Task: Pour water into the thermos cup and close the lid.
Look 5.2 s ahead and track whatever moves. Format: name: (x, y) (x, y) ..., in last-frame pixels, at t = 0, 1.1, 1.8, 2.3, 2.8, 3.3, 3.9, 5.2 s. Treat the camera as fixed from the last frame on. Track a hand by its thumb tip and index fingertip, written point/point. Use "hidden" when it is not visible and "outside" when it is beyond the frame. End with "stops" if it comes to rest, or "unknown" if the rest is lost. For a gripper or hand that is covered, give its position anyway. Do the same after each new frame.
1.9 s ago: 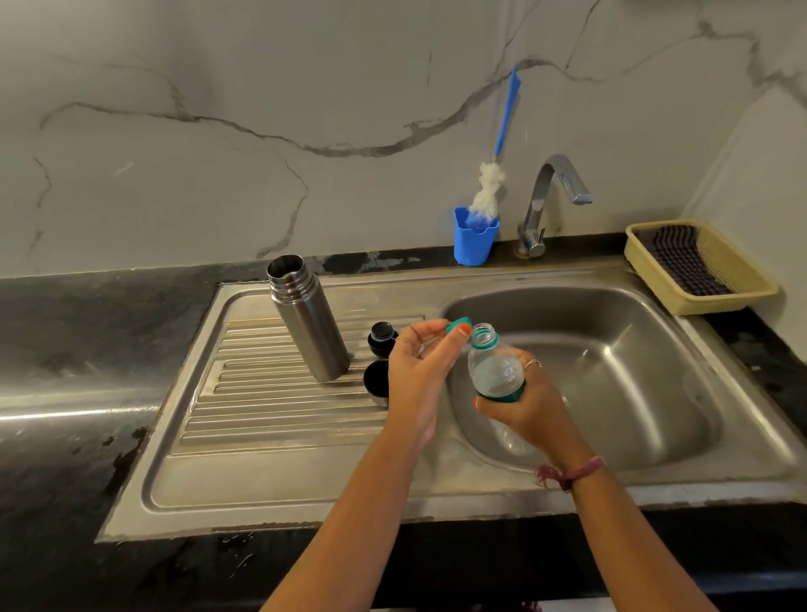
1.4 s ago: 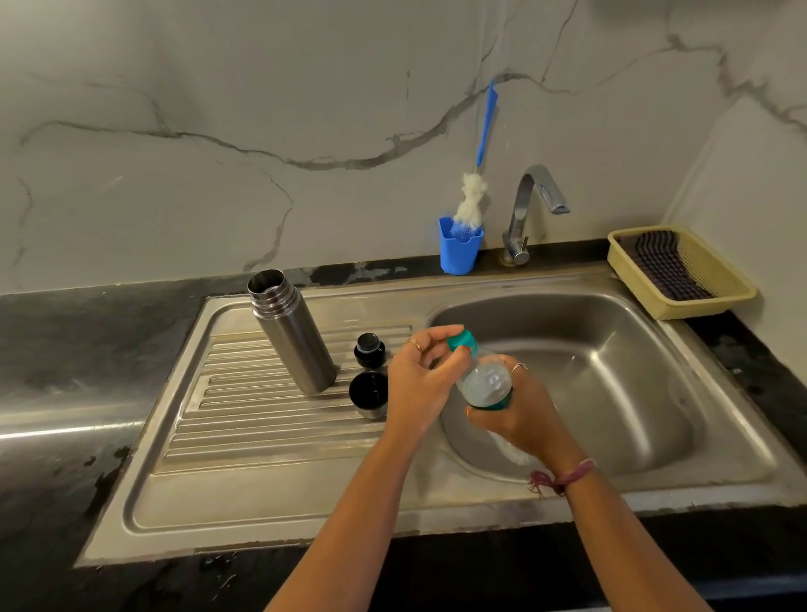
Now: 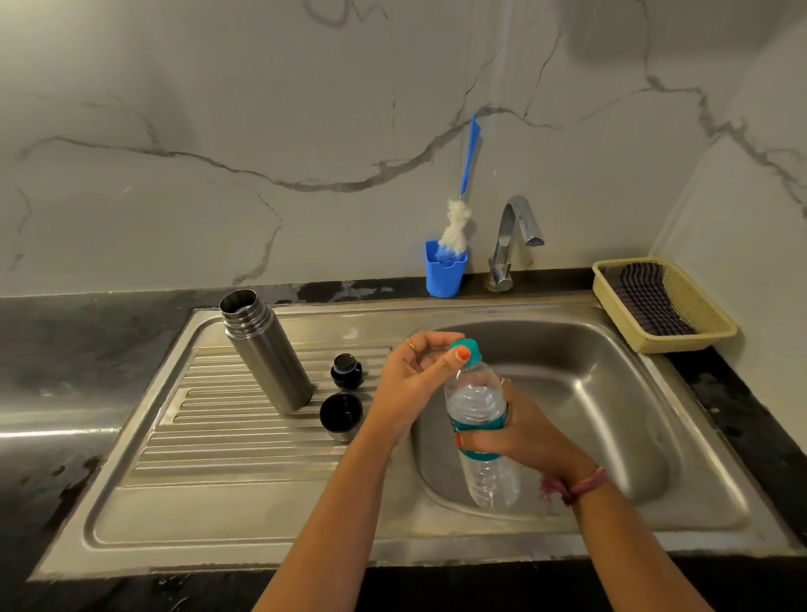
clear plastic water bottle with teal label: (480, 429) (412, 301) (376, 294) stops
teal bottle cap: (467, 352) (409, 240) (371, 248) stops
steel thermos body: (269, 356) (269, 356) (269, 356) (269, 356) (269, 356) (269, 356) (268, 353) (423, 324)
black thermos stopper: (347, 370) (347, 370) (347, 370) (347, 370) (347, 370) (345, 371) (390, 363) (550, 345)
left hand: (465, 357)/(463, 339) (262, 371)/(265, 361) (243, 389)/(245, 380) (242, 389)/(244, 381) (250, 390)/(248, 382) (259, 397)/(253, 389) (307, 368)/(260, 347) (453, 355)/(413, 317)
right hand: (455, 438)/(448, 386) (403, 321)/(419, 299) (368, 309)/(387, 289) (367, 321)/(390, 292) (371, 368)/(387, 333) (343, 391)/(347, 352) (381, 381)/(398, 347) (544, 360)/(549, 318)

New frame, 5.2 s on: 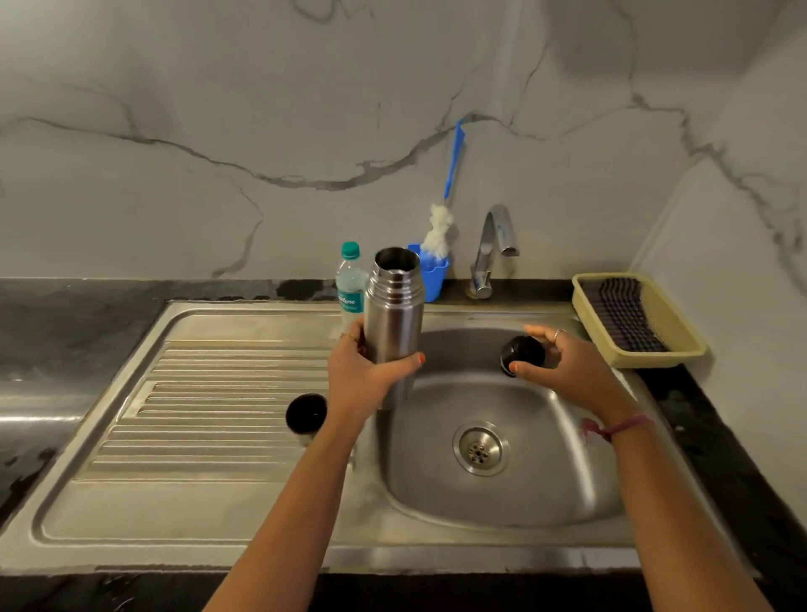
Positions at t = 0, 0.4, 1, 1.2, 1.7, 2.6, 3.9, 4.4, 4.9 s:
steel thermos body: (393, 328) (466, 377) (491, 389) (492, 389) (497, 387) (491, 384) (491, 393) (487, 396) (500, 399)
black thermos stopper: (522, 356) (561, 332) (559, 315) (550, 322) (547, 329) (546, 329) (545, 343) (534, 330) (547, 345)
left hand: (422, 361)/(385, 321) (489, 415)/(452, 361) (511, 427)/(476, 368) (512, 426)/(478, 367) (517, 421)/(483, 363) (512, 419)/(482, 361) (509, 430)/(491, 369) (508, 430)/(484, 368) (521, 433)/(505, 372)
right hand: (515, 371)/(524, 329) (556, 345)/(558, 302) (566, 336)/(531, 281) (553, 342)/(512, 294) (552, 355)/(498, 307) (538, 344)/(514, 312) (523, 364)/(507, 327) (515, 350)/(490, 299) (522, 348)/(518, 328)

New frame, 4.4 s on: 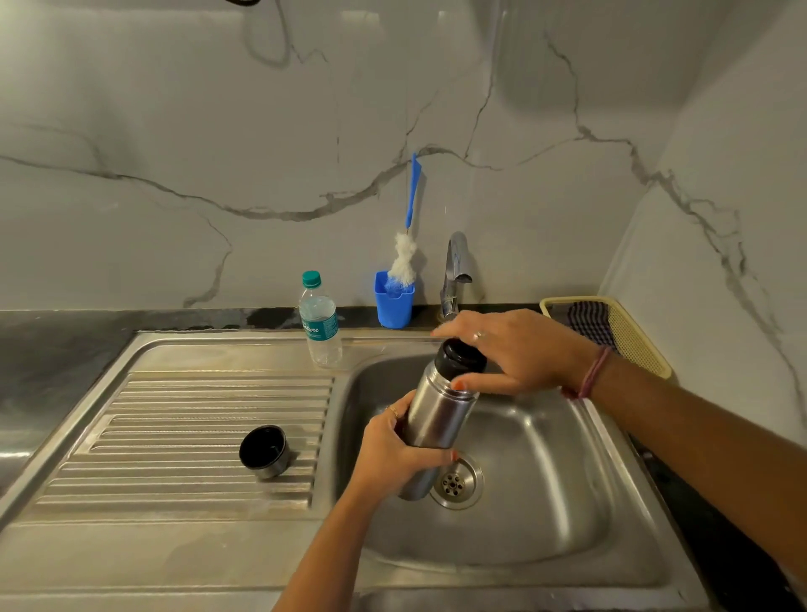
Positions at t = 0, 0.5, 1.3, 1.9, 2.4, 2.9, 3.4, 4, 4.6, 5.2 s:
steel thermos body: (435, 427) (445, 430) (442, 432) (361, 435) (212, 454) (149, 464) (203, 450) (297, 432) (329, 428) (335, 425)
black thermos stopper: (460, 360) (476, 374) (463, 356) (364, 340) (212, 352) (150, 365) (211, 355) (313, 342) (345, 346) hidden
steel thermos cup lid with black interior: (266, 452) (266, 452) (266, 452) (266, 452) (262, 451) (258, 450) (338, 394) (418, 343) (317, 322) (312, 347)
left hand: (457, 462)/(435, 397) (469, 465)/(452, 401) (470, 461)/(443, 404) (386, 464)/(365, 412) (238, 481)/(224, 427) (173, 488)/(164, 433) (232, 473)/(210, 423) (321, 458)/(299, 406) (354, 453)/(331, 393) (359, 456)/(336, 390)
right hand: (449, 380)/(430, 327) (458, 377)/(459, 356) (447, 356)/(463, 347) (418, 347)/(411, 367) (321, 403)/(320, 409) (251, 483)/(277, 420) (333, 419)/(355, 368) (421, 367)/(421, 310) (330, 328)/(328, 274) (350, 369)/(309, 303)

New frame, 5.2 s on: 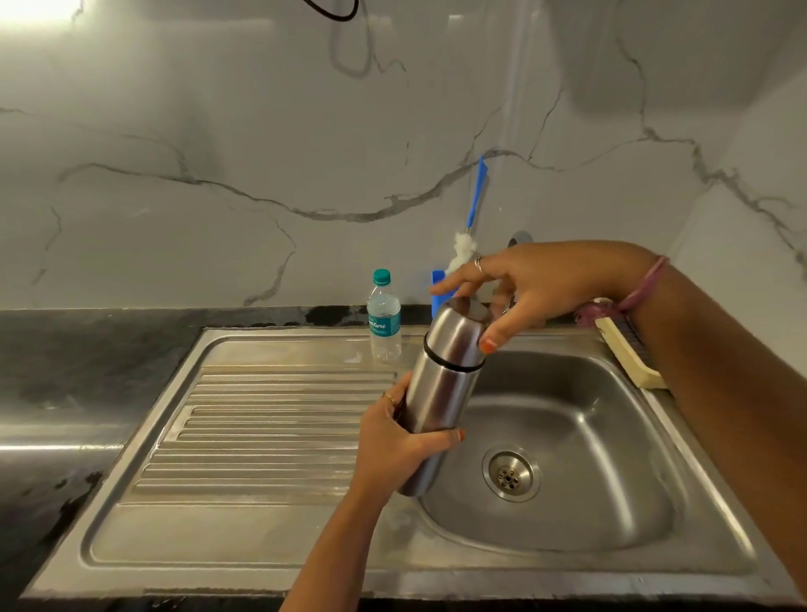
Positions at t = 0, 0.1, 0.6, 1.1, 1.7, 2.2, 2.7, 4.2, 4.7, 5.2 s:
steel thermos body: (435, 411) (436, 414) (430, 414) (421, 411) (425, 419) (423, 411) (426, 422) (336, 377) (293, 323) (294, 316)
steel thermos cup lid with black interior: (459, 333) (460, 341) (450, 339) (445, 340) (451, 350) (448, 338) (444, 351) (320, 300) (274, 263) (280, 261)
left hand: (459, 441)/(434, 379) (462, 443)/(436, 381) (456, 443)/(432, 384) (446, 444)/(425, 382) (448, 451)/(428, 387) (452, 439)/(429, 376) (439, 455)/(438, 397) (359, 389)/(344, 350) (296, 352)/(276, 304) (253, 345)/(249, 334)
right hand: (479, 355)/(427, 296) (463, 347)/(455, 310) (428, 351)/(453, 317) (421, 358)/(444, 327) (454, 365)/(469, 340) (444, 363)/(437, 322) (441, 392)/(395, 300) (309, 382)/(342, 342) (272, 324)/(294, 304) (276, 310)/(296, 300)

